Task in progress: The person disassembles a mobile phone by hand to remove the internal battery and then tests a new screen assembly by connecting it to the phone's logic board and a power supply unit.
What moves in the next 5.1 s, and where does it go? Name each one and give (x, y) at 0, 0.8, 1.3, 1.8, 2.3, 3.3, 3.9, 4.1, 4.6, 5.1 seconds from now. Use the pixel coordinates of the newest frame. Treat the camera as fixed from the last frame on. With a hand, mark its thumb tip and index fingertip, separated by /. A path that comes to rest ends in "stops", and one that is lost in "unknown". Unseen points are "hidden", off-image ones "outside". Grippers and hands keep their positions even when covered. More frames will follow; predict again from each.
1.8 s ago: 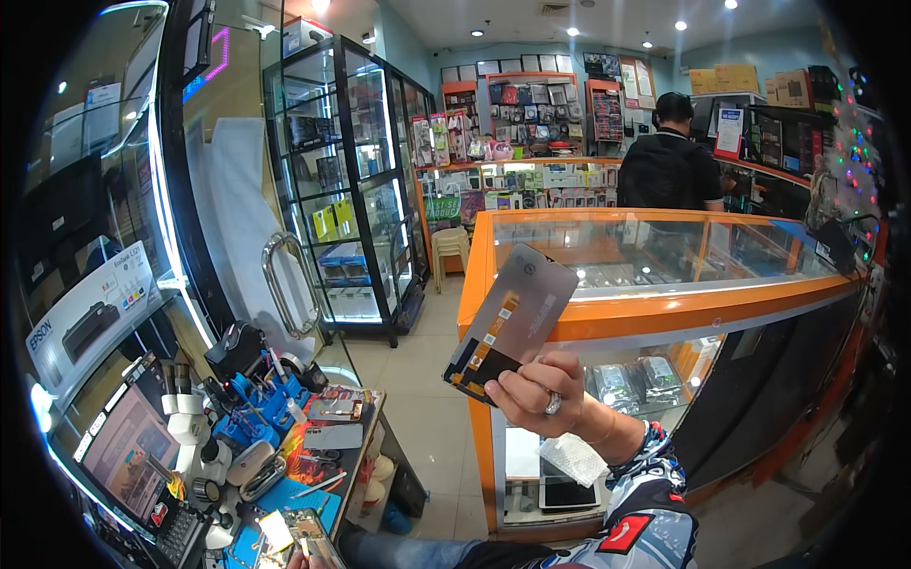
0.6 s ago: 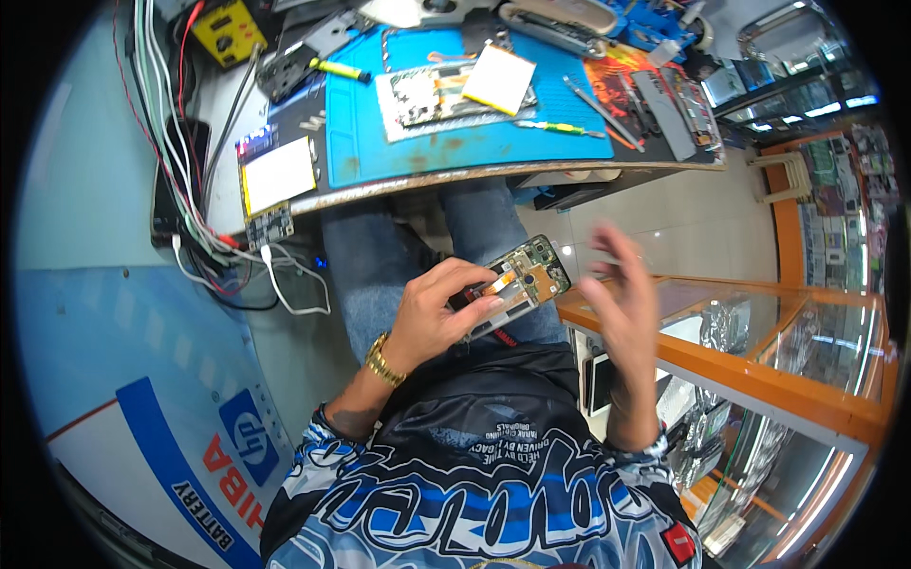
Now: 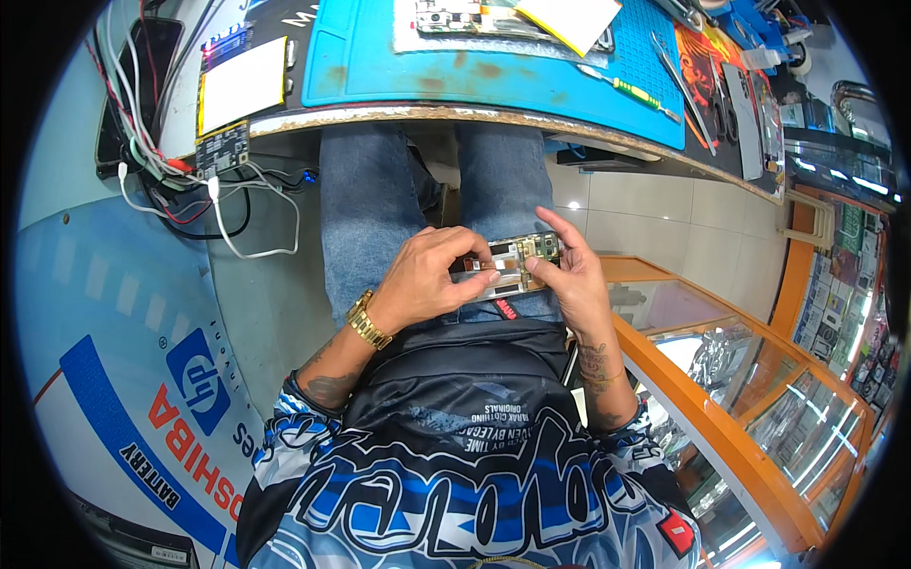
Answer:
left hand: (487, 278)/(478, 265) (496, 276)/(494, 262) (495, 277)/(492, 267) stops
right hand: (528, 261)/(535, 212) (524, 261)/(534, 212) (523, 266)/(536, 211) (521, 265)/(535, 213) (522, 271)/(538, 210) (522, 275)/(523, 260) (520, 273)/(526, 265) (520, 274)/(525, 265) (520, 276)/(524, 265) (522, 281)/(524, 265)

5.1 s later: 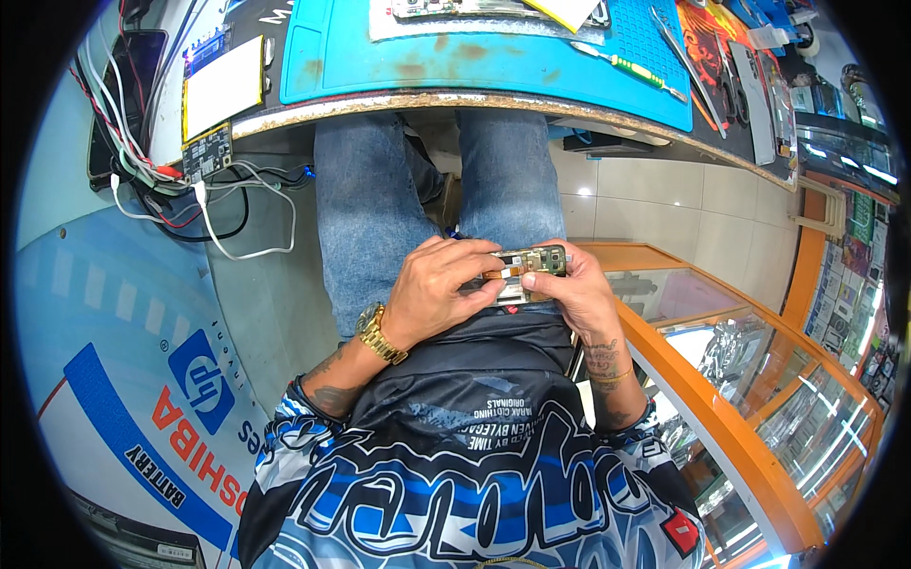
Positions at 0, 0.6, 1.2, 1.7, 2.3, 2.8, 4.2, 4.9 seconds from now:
opened phone with logic board: (512, 276) (509, 275) (434, 194) (416, 182) (417, 179) (412, 172) (400, 179) (404, 182)
white phone battery with yellow edge: (564, 10) (564, 10) (544, 1) (534, 15) (543, 17) (623, 21) (520, 26) outside
phone frame with orange flex cables: (473, 7) (473, 7) (473, 7) (473, 7) (473, 7) (473, 7) (473, 1) outside
left hand: (497, 284)/(495, 267) (492, 275)/(490, 259) (383, 216)/(402, 176) (364, 204)/(383, 166) (366, 201)/(383, 164) (363, 195)/(377, 160) (355, 201)/(367, 166) (356, 208)/(368, 171)
right hand: (525, 274)/(527, 257) (529, 270)/(533, 258) (584, 28)/outside (547, 47)/outside (564, 42)/outside (618, 14)/outside (544, 44)/outside (586, 3)/outside

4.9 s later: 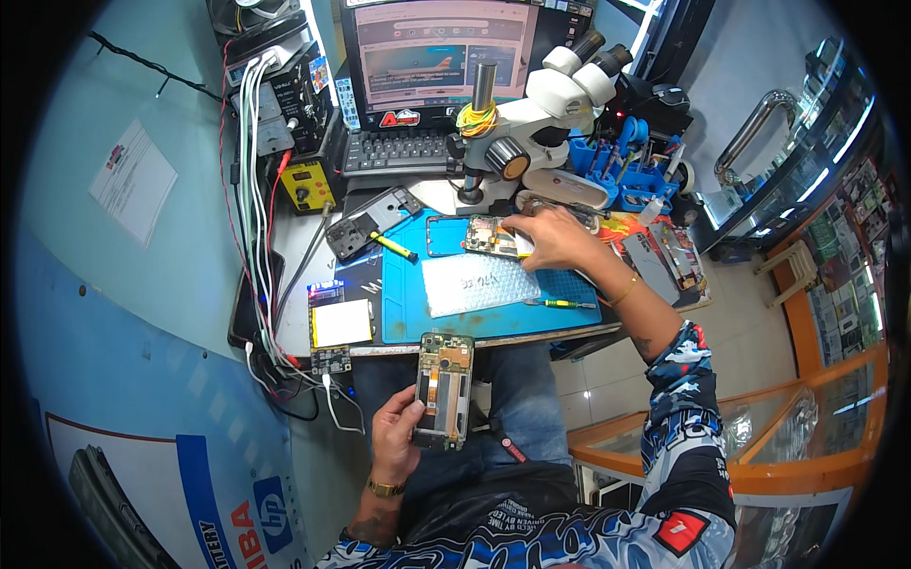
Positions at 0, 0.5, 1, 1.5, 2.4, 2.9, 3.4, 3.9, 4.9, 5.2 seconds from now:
opened phone with logic board: (444, 390) (444, 391) (440, 384) (428, 380) (393, 371) (447, 342) (448, 333) (463, 320) stops
white phone battery with yellow edge: (524, 248) (522, 256) (491, 278) (487, 276) (435, 339) (502, 321) (515, 336) (536, 344) (500, 390) (488, 392)
white bubble wrap sleeve: (480, 283) (480, 283) (480, 283) (436, 298) (426, 299) (468, 284) stops
left hand: (418, 404)/(422, 384) (417, 405)/(422, 386) (415, 402)/(418, 382) (403, 401)/(405, 378) (377, 401)/(369, 377) (432, 367)/(424, 349) (439, 355)/(429, 337) (459, 350)/(436, 326) (433, 292)/(422, 278) (432, 289)/(419, 272)
right hand: (529, 264)/(506, 224) (523, 274)/(505, 246) (503, 297)/(499, 292) (499, 301)/(488, 292) (445, 334)/(442, 312) (502, 324)/(509, 300) (516, 336)/(515, 321) (525, 343)/(522, 314) (513, 356)/(484, 350) (506, 354)/(480, 349)

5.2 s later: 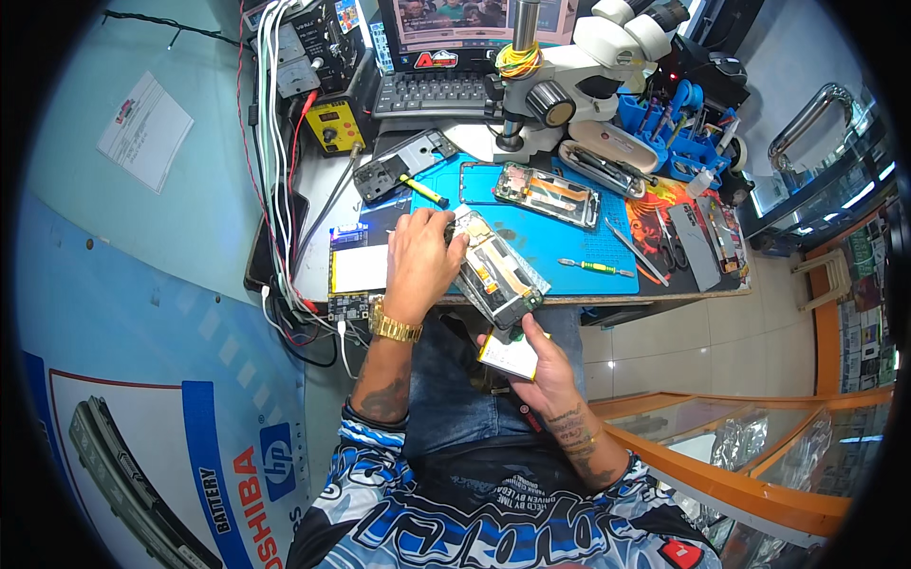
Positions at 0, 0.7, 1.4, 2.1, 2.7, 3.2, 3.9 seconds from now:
white phone battery with yellow edge: (510, 354) (569, 350) (561, 269) stops
left hand: (461, 238)/(449, 219) (465, 256)/(459, 250) (466, 252)/(459, 254) (469, 253)/(461, 254) (469, 255)/(462, 258) (463, 276)/(467, 256) (474, 289)/(472, 259)
right hand: (533, 315)/(506, 307) (567, 331)/(557, 309) (567, 264)/(540, 240) (567, 304)/(553, 251) (500, 321)/(501, 278) (491, 295)/(485, 259) (515, 262)/(485, 254)

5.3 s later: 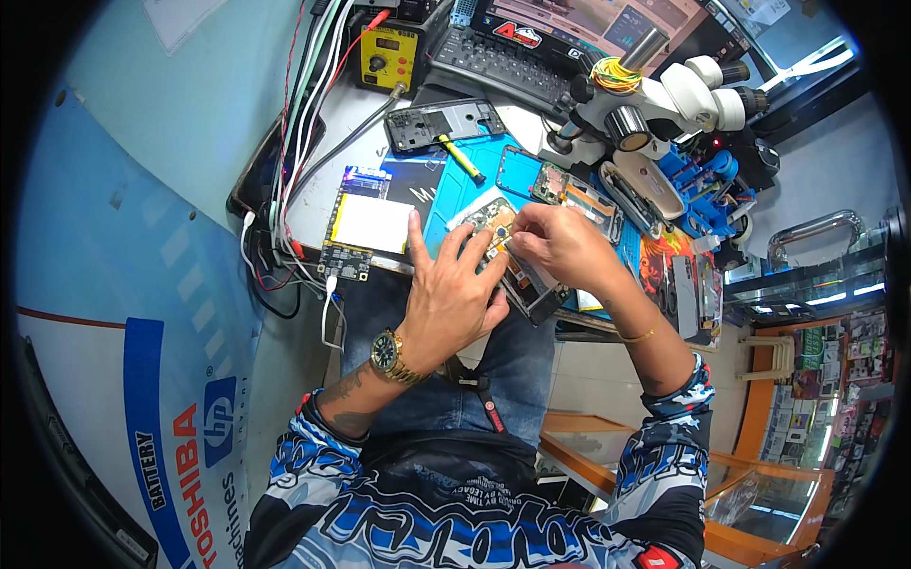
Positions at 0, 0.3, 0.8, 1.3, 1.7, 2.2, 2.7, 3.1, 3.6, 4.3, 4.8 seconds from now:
white phone battery with yellow edge: (588, 297) (588, 297) (588, 297) (588, 297) (588, 297) (588, 297) (587, 272) (610, 257) (553, 289) (560, 280) (528, 286)
right hand: (518, 241)/(521, 234) (528, 257)/(523, 236) (545, 247)/(542, 217) (525, 276)/(518, 240) (521, 283)/(512, 250) (525, 300)/(521, 241) (581, 281)/(602, 257) (612, 271)/(616, 256) (564, 294)/(564, 251) (539, 317)/(560, 236) (514, 324)/(534, 248)

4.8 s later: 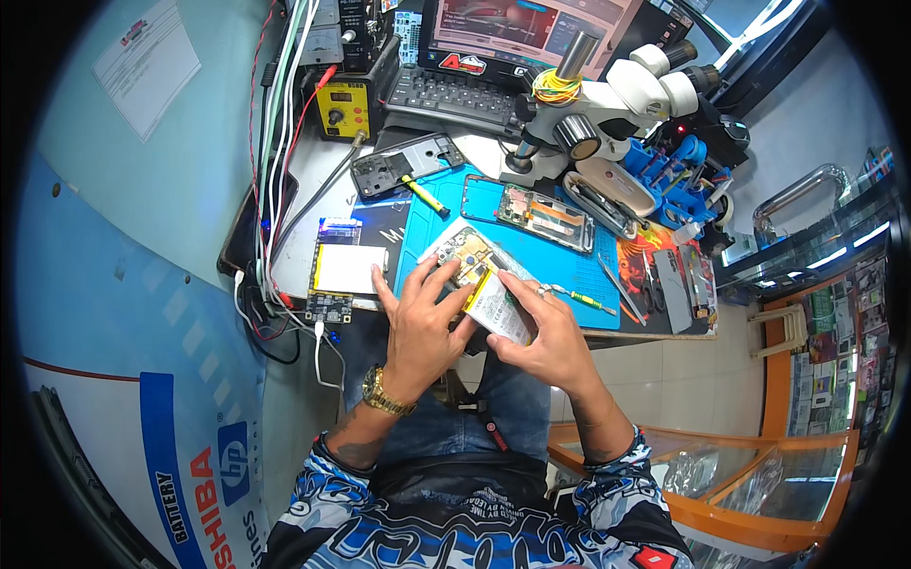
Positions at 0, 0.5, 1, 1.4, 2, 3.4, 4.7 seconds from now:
white phone battery with yellow edge: (500, 309) (499, 343) (510, 369) (507, 369) (482, 354) (489, 296) (502, 289)
left hand: (471, 315)/(469, 289) (467, 307)/(474, 296) (456, 330)/(466, 323) (449, 325)/(452, 309) (446, 311)/(460, 314) (467, 322)/(465, 311) (477, 317)/(476, 301)
right hand: (495, 346)/(505, 270) (507, 374)/(501, 304) (512, 398)/(496, 325) (506, 403)/(491, 331) (487, 385)/(481, 331) (490, 332)/(490, 310) (505, 308)/(502, 282)

